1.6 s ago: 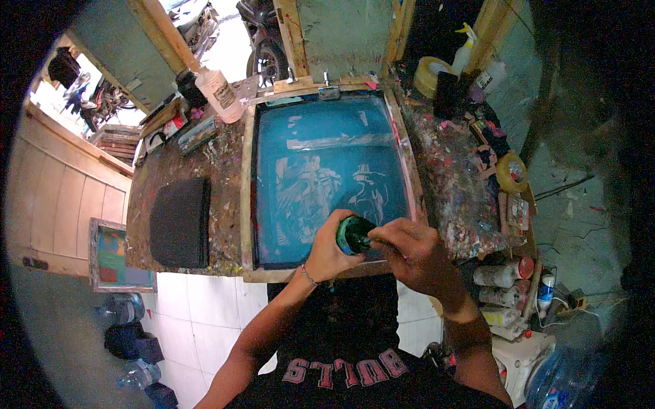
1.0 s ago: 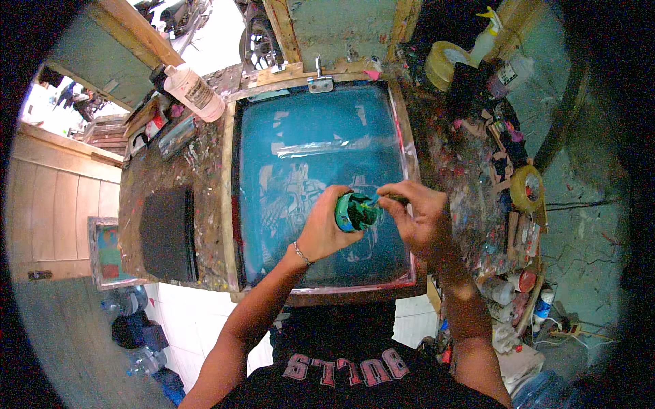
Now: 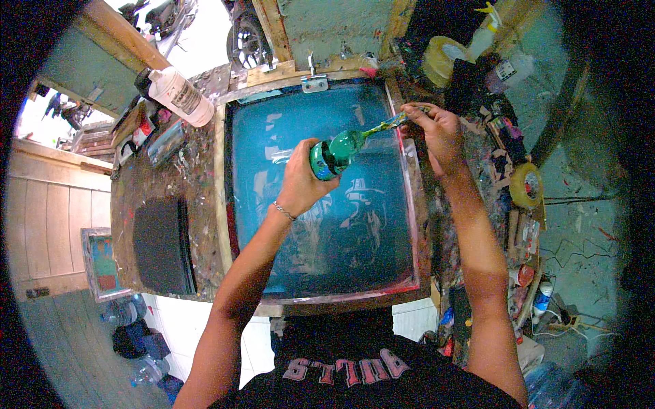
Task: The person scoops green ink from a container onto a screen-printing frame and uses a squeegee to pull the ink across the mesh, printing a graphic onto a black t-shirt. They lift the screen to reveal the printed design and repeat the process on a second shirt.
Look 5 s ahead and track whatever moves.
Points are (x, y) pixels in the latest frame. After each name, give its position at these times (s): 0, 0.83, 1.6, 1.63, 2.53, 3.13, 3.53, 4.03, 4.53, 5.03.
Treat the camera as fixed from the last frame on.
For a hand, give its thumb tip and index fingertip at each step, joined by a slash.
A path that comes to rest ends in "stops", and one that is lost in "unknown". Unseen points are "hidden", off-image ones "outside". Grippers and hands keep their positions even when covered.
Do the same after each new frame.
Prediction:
small cup of green ink: (329, 161) (313, 165) (320, 165) (323, 165) (338, 159) (320, 159) (316, 158) (336, 155) (361, 148) (319, 152)
ink-stained spoon: (377, 129) (400, 124) (414, 123) (414, 122) (368, 146) (406, 124) (402, 123) (395, 115) (361, 128) (310, 118)
left hand: (337, 175)/(320, 142) (329, 179)/(308, 146) (332, 179)/(310, 146) (335, 178)/(314, 146) (350, 176)/(330, 142) (334, 174)/(312, 142) (335, 175)/(310, 140) (348, 171)/(328, 140) (373, 170)/(353, 132) (336, 171)/(310, 132)
right hand: (405, 106)/(399, 107) (436, 109)/(429, 104) (452, 113)/(446, 108) (453, 111)/(447, 107) (376, 125)/(372, 127) (446, 109)/(440, 107) (441, 108)/(435, 106) (438, 98)/(430, 98) (366, 127)/(360, 112) (349, 94)/(347, 74)

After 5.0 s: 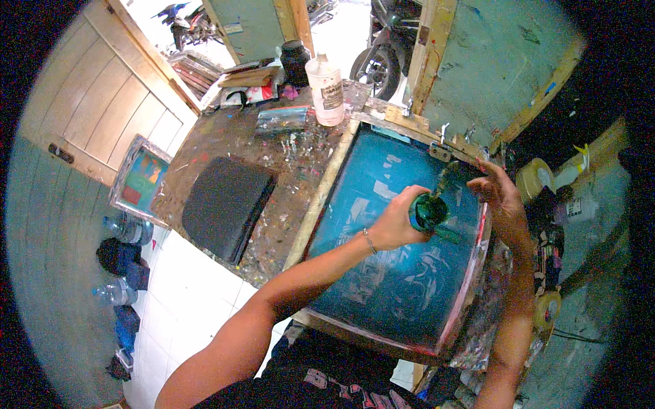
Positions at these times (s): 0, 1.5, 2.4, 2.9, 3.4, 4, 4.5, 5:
small cup of green ink: (428, 212) (275, 131) (289, 135) stops
ink-stained spoon: (441, 184) (259, 110) (280, 118) stops
wooden squeegee: hidden (521, 339) (519, 335) (531, 343) (529, 354) (492, 284) (444, 230) (439, 231)
small white and orange box: (532, 347) (532, 347) (533, 339) (527, 333) (515, 341) stops
left hand: (430, 233)/(428, 191) (278, 150)/(282, 133) (288, 224)/(285, 213) (288, 222)/(286, 212) (314, 240)/(313, 231) (469, 279)/(483, 243) (415, 230)/(417, 211) (333, 249)/(334, 243)
right hand: (481, 185)/(478, 165) (511, 350)/(539, 355) (513, 347)/(536, 333) (518, 345)/(541, 328) (522, 364)/(543, 345) (514, 295)/(503, 271) (457, 242)/(453, 224) (451, 241)/(447, 225)

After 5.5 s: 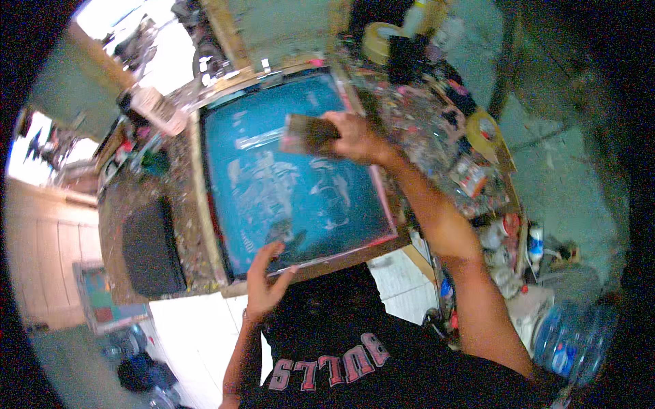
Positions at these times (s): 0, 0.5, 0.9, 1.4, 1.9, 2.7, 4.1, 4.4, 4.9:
wooden squeegee: (310, 137) (298, 237) (293, 241) (313, 199) (333, 126) (299, 129) (321, 119) (314, 123) (314, 127)
small white and orange box: (470, 178) (468, 174) (479, 164) (485, 170) (491, 177) stops
left hand: (293, 267)/(279, 241) (282, 245)/(289, 242) (274, 246)/(284, 245) (304, 220)/(308, 210) (297, 267)/(280, 244) (290, 283)/(277, 263) (283, 291)/(278, 271) stops
right hand: (321, 153)/(319, 133) (445, 186)/(467, 146) (469, 178)/(487, 154) (460, 160)/(468, 137) (344, 136)/(326, 112) (306, 127)/(288, 116) (330, 114)/(320, 107) (324, 118)/(314, 112) (319, 120)/(315, 116)

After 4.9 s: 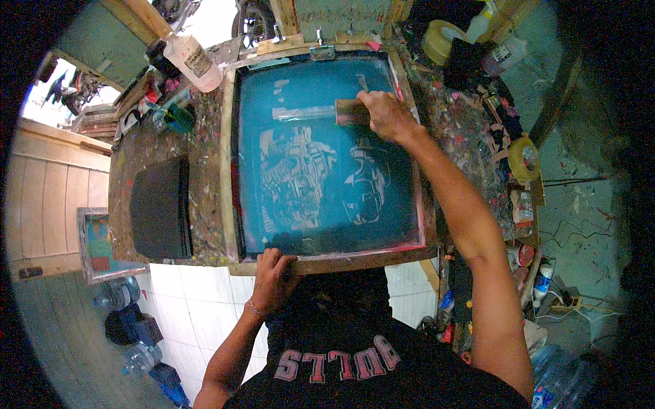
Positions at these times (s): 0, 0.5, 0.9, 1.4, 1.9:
wooden squeegee: (360, 112) (358, 123) (363, 187) (364, 233) (367, 240)
right hand: (367, 106)/(363, 101) (368, 123)/(362, 115) (369, 189)/(368, 183) (372, 237)/(368, 226) (371, 248)/(367, 235)

